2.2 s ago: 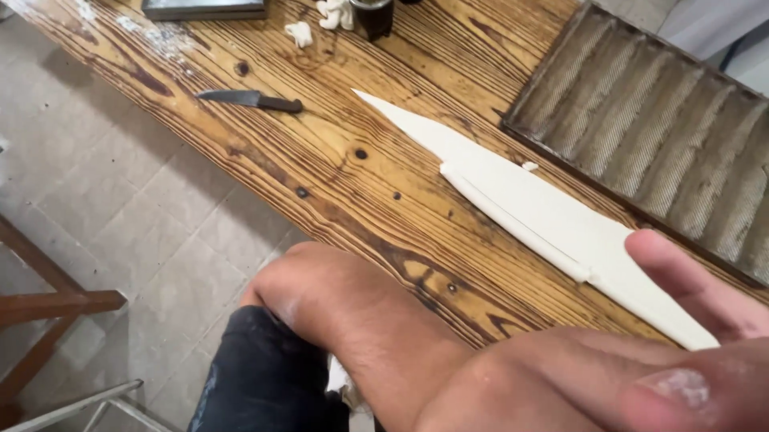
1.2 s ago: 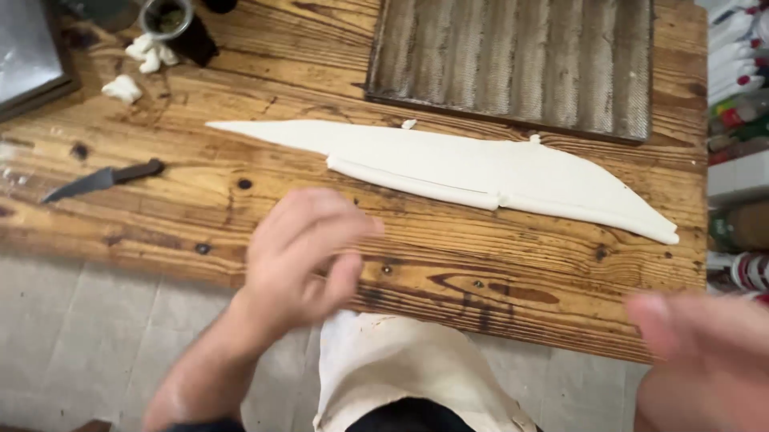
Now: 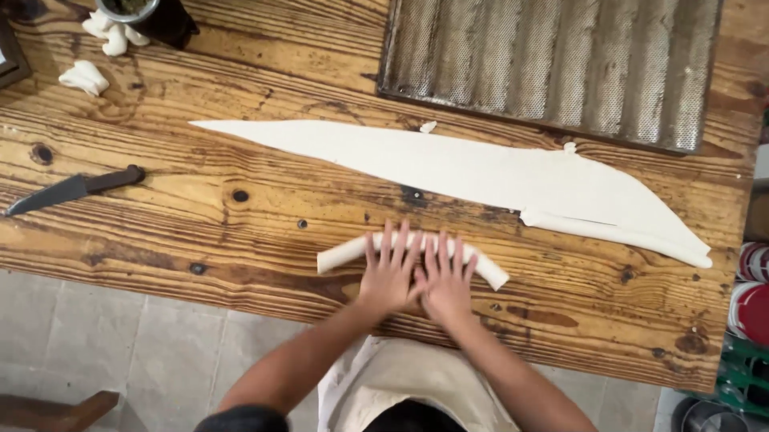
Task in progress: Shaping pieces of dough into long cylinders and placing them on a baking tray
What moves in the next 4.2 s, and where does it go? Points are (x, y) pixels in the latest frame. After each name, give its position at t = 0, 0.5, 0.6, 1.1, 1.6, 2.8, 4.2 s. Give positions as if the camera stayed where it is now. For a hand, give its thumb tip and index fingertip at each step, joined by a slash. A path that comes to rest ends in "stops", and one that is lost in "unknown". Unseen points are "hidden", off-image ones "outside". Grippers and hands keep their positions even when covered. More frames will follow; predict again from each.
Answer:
rolled white dough strip: (413, 241) (414, 246) (416, 234) (415, 244) (414, 261) (415, 298) (422, 264)
left hand: (434, 283)/(424, 233) (406, 274)/(396, 227) (398, 237)/(393, 195) (355, 236)/(350, 199) (335, 255)/(321, 218) (403, 277)/(408, 254) (414, 233)/(421, 210)
right hand: (419, 269)/(429, 238) (451, 266)/(457, 235) (463, 238)/(473, 207) (492, 250)/(511, 221) (505, 277)/(532, 244) (468, 280)/(450, 255) (451, 244)/(452, 213)

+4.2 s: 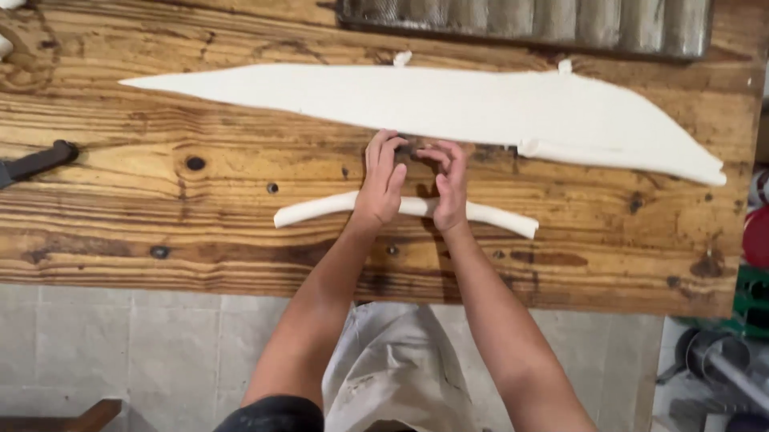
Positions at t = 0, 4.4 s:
rolled white dough strip: (412, 206) (384, 192)
left hand: (400, 169)/(405, 145) (429, 224)/(427, 194)
right hand: (443, 177)/(441, 144) (402, 222)/(397, 189)

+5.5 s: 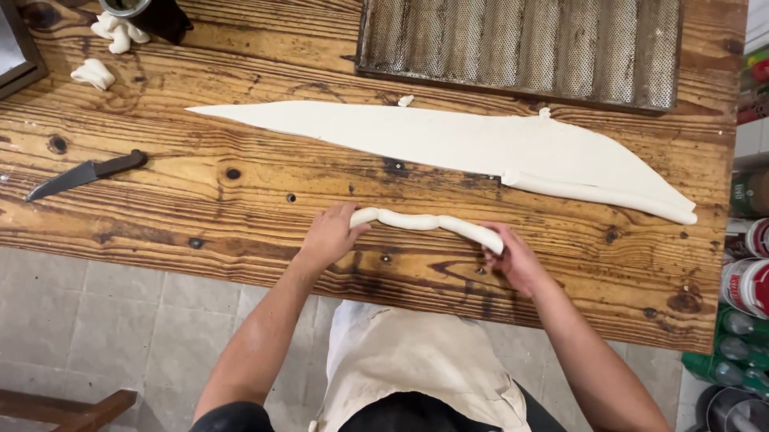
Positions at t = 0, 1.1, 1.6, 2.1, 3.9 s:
rolled white dough strip: (411, 221) outside outside outside outside
left hand: (367, 229)/(359, 209) (379, 26)/(393, 46) outside outside outside
right hand: (499, 229)/(487, 218) outside outside outside outside

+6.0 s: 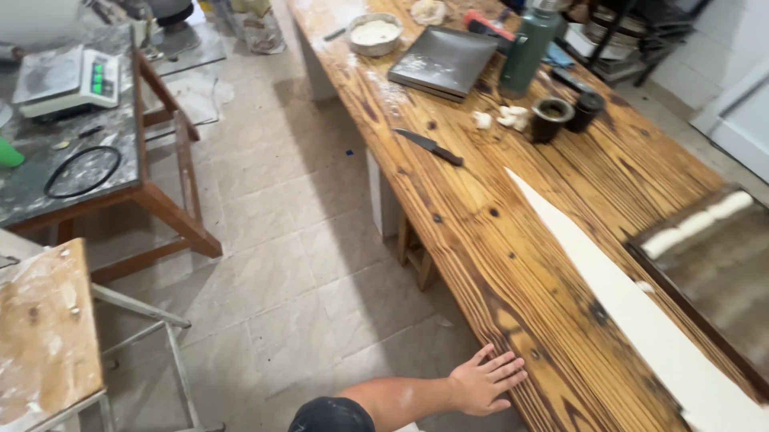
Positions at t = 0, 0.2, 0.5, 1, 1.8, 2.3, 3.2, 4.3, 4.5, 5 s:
left hand: (511, 403)/(528, 374) outside/(544, 420) outside outside outside outside (616, 412)/(620, 371) (617, 407)/(625, 372) (662, 380)/(660, 351) outside/(605, 425)

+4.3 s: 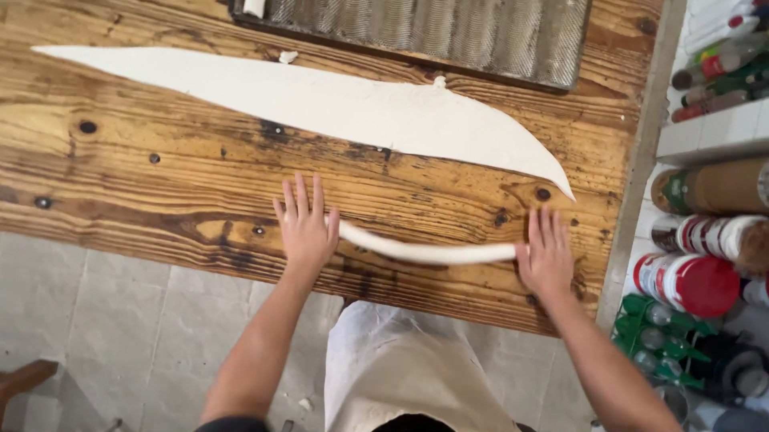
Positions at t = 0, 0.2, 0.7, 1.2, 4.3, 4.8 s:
rolled white dough strip: (427, 254) (431, 202) (422, 236) (427, 226) (367, 228) (427, 217)
left hand: (337, 209)/(319, 175) (347, 151)/(333, 122) (358, 233)/(356, 216) (413, 206)/(422, 182) (402, 226)/(401, 197) (406, 216)/(405, 189)
right hand: (516, 241)/(533, 208) (528, 200)/(548, 172) (496, 260)/(495, 242) (466, 212)/(454, 187) unknown

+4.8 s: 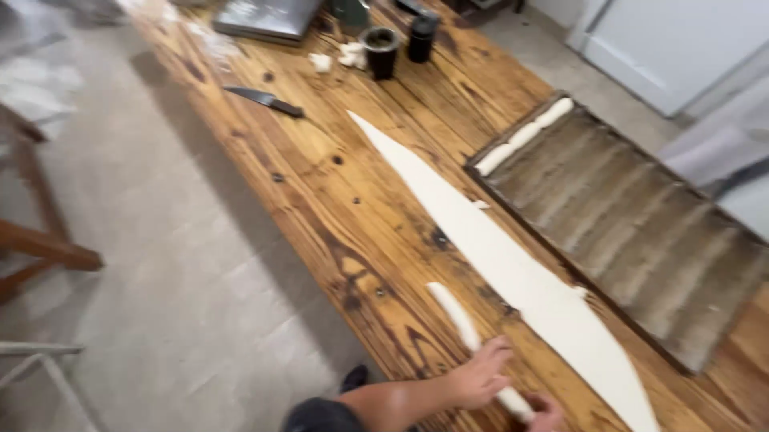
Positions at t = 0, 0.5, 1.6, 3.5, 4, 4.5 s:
rolled white dough strip: (505, 392) (526, 383) (546, 364) (512, 358) (530, 387) (514, 327)
left hand: (508, 376)/(516, 354) (488, 363)/(495, 331) (520, 341)/(530, 323) (472, 320)/(479, 317) (496, 358)/(485, 361) (494, 307)/(494, 315)
right hand: (528, 400)/(534, 392) outside/(593, 429) (577, 408)/(587, 380) unknown

